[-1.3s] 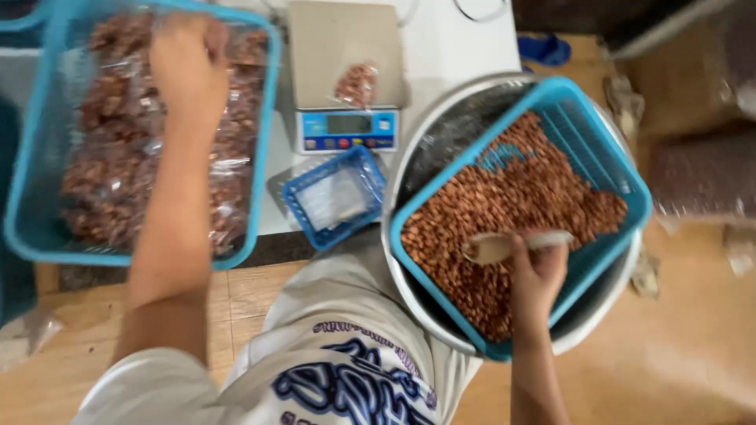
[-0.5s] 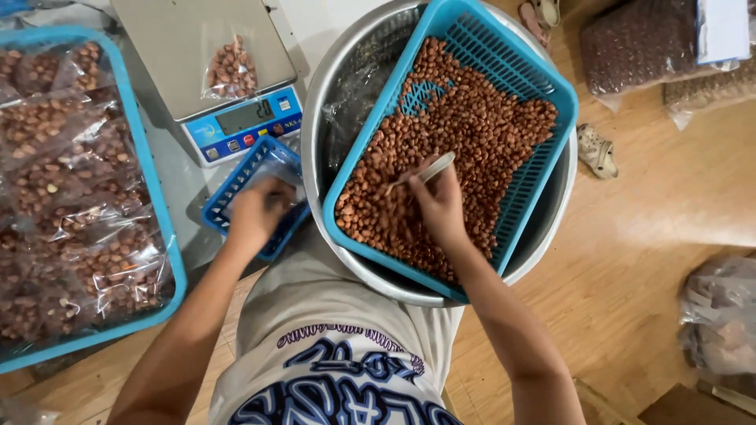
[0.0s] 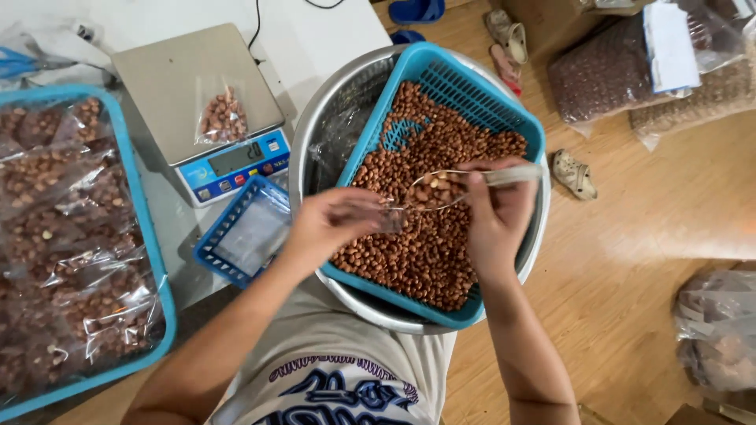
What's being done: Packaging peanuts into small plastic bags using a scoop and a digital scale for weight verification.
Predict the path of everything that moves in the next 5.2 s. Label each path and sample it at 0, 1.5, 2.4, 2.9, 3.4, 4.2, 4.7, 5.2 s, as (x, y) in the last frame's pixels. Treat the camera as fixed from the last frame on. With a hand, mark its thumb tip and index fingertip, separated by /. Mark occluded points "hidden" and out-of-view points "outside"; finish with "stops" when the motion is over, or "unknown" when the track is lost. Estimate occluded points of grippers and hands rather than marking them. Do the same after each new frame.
cream plastic spoon: (467, 183) (422, 195) (408, 209) (402, 212) (442, 218) (441, 222) (423, 223) (412, 217)
small clear peanut bag: (221, 114) (345, 219) (392, 279) (385, 288) (220, 119) (5, 140) hidden hidden
small clear peanut bag: (376, 216) (219, 122) (219, 122) (219, 122) (219, 122) outside hidden hidden
left hand: (381, 230)/(379, 197) (331, 183)/(347, 175) (396, 253)/(410, 247) (390, 250)/(392, 257) (211, 93)/(229, 118) (36, 118)/(19, 124) (49, 129)/(19, 102) (63, 125)/(26, 98)
right hand: (478, 175)/(492, 173) (431, 184)/(439, 183) (414, 198)/(426, 192) (407, 200)/(419, 194) (449, 208)/(456, 207) (446, 213)/(457, 206) (426, 214)/(435, 205) (416, 207)/(424, 200)

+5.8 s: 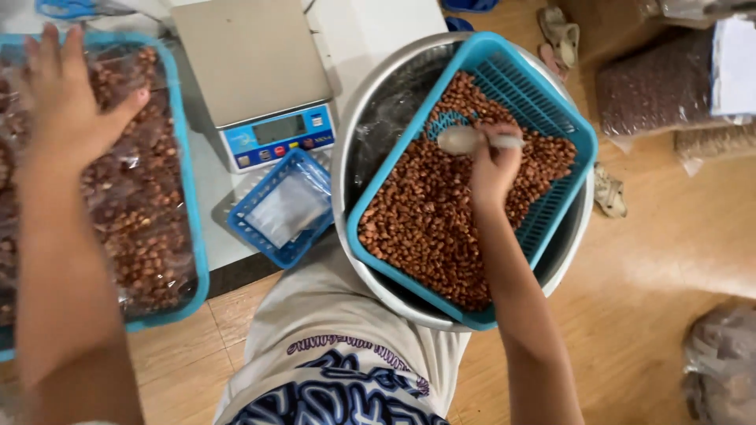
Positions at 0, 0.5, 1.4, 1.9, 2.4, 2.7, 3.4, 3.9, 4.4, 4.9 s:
cream plastic spoon: (475, 141) (447, 187) (518, 199) (535, 188) (472, 234) (430, 178) (521, 183) (511, 189) (504, 195) (503, 195)
small clear peanut bag: hidden (314, 196) (480, 227) (458, 237) (272, 94) (287, 104) (287, 104) (287, 104) (287, 104) (261, 61)
small clear peanut bag: hidden hidden hidden hidden hidden (310, 195) (412, 199) (444, 223) (265, 79) (257, 94)
left hand: (143, 93)/(73, 26) (304, 221)/(316, 193) (460, 218)/(462, 189) (451, 225)/(452, 196) (255, 53)/(247, 37) (307, 188)/(306, 187) (415, 202)/(416, 178) (455, 215)/(460, 184) (254, 70)/(251, 65) (210, 35)/(217, 30)
right hand: (483, 137)/(491, 134) (441, 185)/(449, 182) (521, 191)/(528, 198) (546, 181)/(562, 181) (471, 211)/(470, 204) (423, 184)/(431, 167) (543, 171)/(555, 168) (532, 179)/(543, 178) (521, 186)/(534, 185) (520, 185)/(531, 187)

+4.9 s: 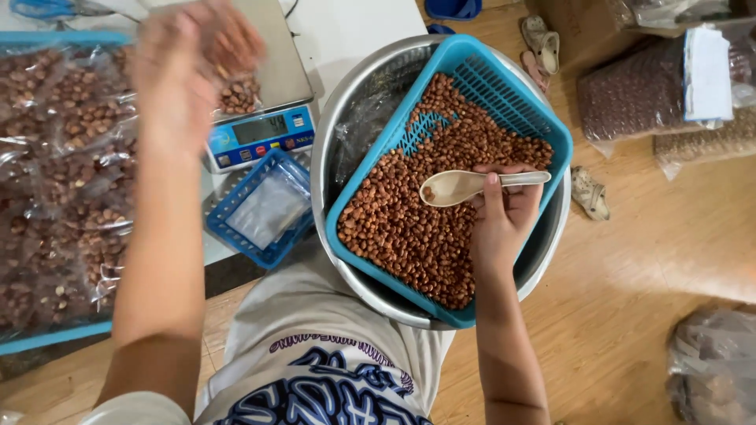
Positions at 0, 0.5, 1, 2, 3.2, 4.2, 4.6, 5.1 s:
cream plastic spoon: (478, 184) (407, 201) (431, 188) (423, 206) (465, 202) (424, 194) (420, 199) (443, 210)
small clear peanut bag: (230, 41) (292, 262) hidden hidden hidden hidden hidden hidden
small clear peanut bag: (239, 92) (239, 92) (239, 92) (239, 92) (239, 92) (394, 245) (396, 258) (251, 87)
small clear peanut bag: hidden hidden hidden (325, 179) (253, 78) (251, 95) stops
left hand: (187, 25)/(195, 21) (320, 232)/(322, 194) (119, 283)/(56, 260) (328, 174)/(323, 162) (238, 58)/(242, 60) (394, 225)/(405, 212) (395, 230)/(410, 227) (240, 63)/(251, 82)
right hand: (493, 174)/(504, 176) (410, 185)/(433, 199) (440, 176)/(460, 176) (425, 203)/(436, 197) (473, 197)/(480, 192) (437, 186)/(449, 189) (430, 190)/(444, 192) (450, 210)/(454, 213)

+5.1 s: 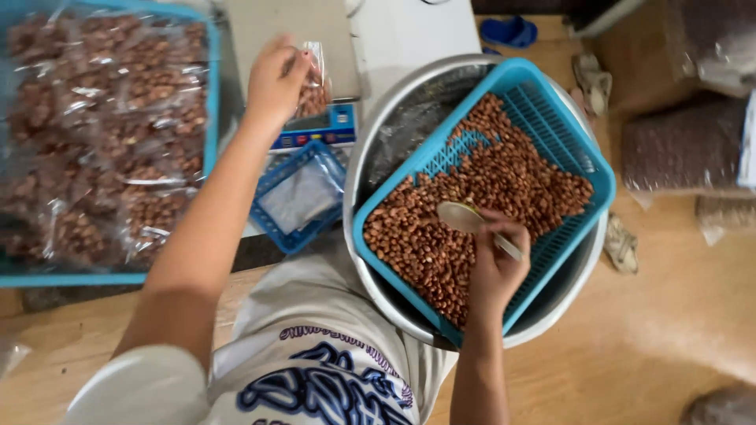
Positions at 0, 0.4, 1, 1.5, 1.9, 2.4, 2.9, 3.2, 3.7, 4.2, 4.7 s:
cream plastic spoon: (477, 226) (474, 238) (476, 212) (452, 197) (448, 220) (525, 208) (516, 267) (458, 239) (458, 207) (510, 201) (529, 204)
small clear peanut bag: (307, 78) (240, 99) hidden hidden hidden hidden hidden hidden hidden hidden hidden
small clear peanut bag: (311, 100) (241, 113) hidden hidden hidden hidden hidden hidden hidden hidden hidden
small clear peanut bag: hidden hidden hidden (323, 186) (328, 187) (444, 210) (401, 91) (315, 71) (305, 63) stops
small clear peanut bag: hidden hidden hidden hidden hidden hidden hidden hidden (323, 187) (412, 192) (460, 229)
left hand: (305, 53)/(311, 72) (263, 85)/(252, 64) (98, 194)/(57, 188) (324, 212)/(339, 203) (325, 160)/(327, 156) (446, 232)/(452, 192) (395, 62)/(395, 80) (307, 38)/(302, 38) (328, 209)/(335, 192) (408, 191)/(407, 169) (461, 220)/(468, 192)
right hand: (484, 227)/(489, 231) (483, 237)/(490, 242) (485, 202)/(493, 211) (448, 194)/(454, 195) (439, 220)/(446, 215) (536, 198)/(561, 205) (534, 263)/(532, 243) (459, 233)/(459, 227) (465, 202)/(475, 199) (524, 195)/(538, 192) (547, 197)/(566, 202)

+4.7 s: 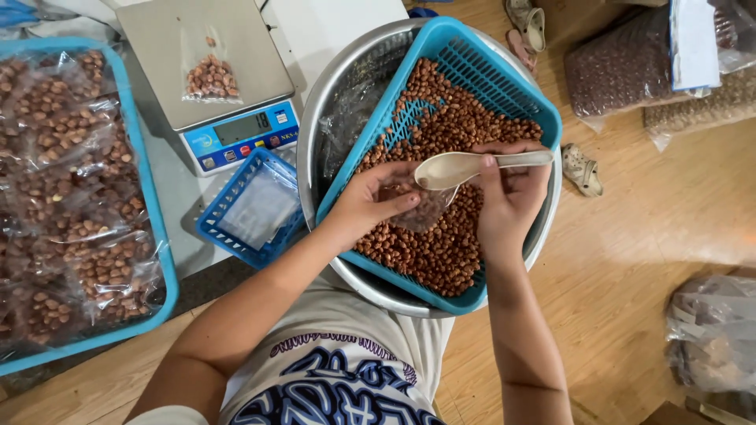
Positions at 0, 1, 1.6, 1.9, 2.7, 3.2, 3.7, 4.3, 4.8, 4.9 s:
cream plastic spoon: (475, 166) (413, 187) (447, 193) (456, 183) (444, 229) (401, 175) (511, 155) (482, 172) (494, 170) (493, 170)
small clear peanut bag: (210, 72) (175, 47) (374, 240) (278, 236) hidden hidden hidden hidden hidden hidden
small clear peanut bag: (419, 204) (221, 89) stops
small clear peanut bag: hidden hidden hidden hidden (272, 188) (275, 192) (398, 196) (429, 208) (421, 211) (423, 211)
left hand: (416, 196)/(418, 166) (153, 21)/(132, 5) (378, 238)/(384, 200) (294, 215)/(300, 207) (280, 214)/(286, 201) (261, 176)/(266, 172) (389, 196)/(383, 179) (430, 202)/(430, 177) stops
right hand: (490, 155)/(508, 156) (416, 180)/(425, 173) (465, 181)/(481, 180) (467, 175)/(482, 173) (443, 212)/(451, 199) (396, 175)/(406, 166) (524, 146)/(546, 140) (494, 160)/(513, 162) (512, 158)/(531, 161) (511, 157)/(531, 160)

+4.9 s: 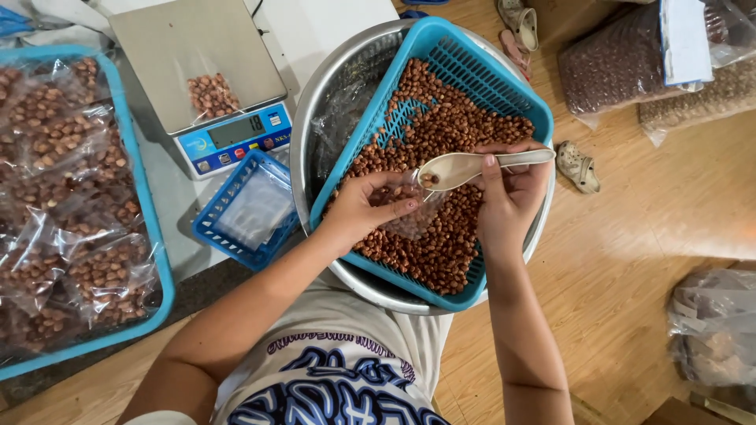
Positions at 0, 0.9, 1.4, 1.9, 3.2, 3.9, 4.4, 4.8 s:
cream plastic spoon: (478, 165) (468, 163) (415, 191) (429, 199) (482, 242) (411, 178) (464, 163) (466, 160)
small clear peanut bag: (412, 208) (400, 208) (216, 95) stops
small clear peanut bag: hidden hidden hidden hidden hidden (279, 200) (394, 191) (411, 205)
left hand: (417, 203)/(416, 177) (409, 202)/(410, 184) (202, 75)/(218, 82) unknown
right hand: (496, 152)/(515, 154) (488, 151)/(507, 153) (418, 187)/(424, 177) (434, 192)/(445, 187) (491, 230)/(512, 222) (403, 180)/(416, 162) (471, 149)/(499, 151) (474, 149)/(495, 151)

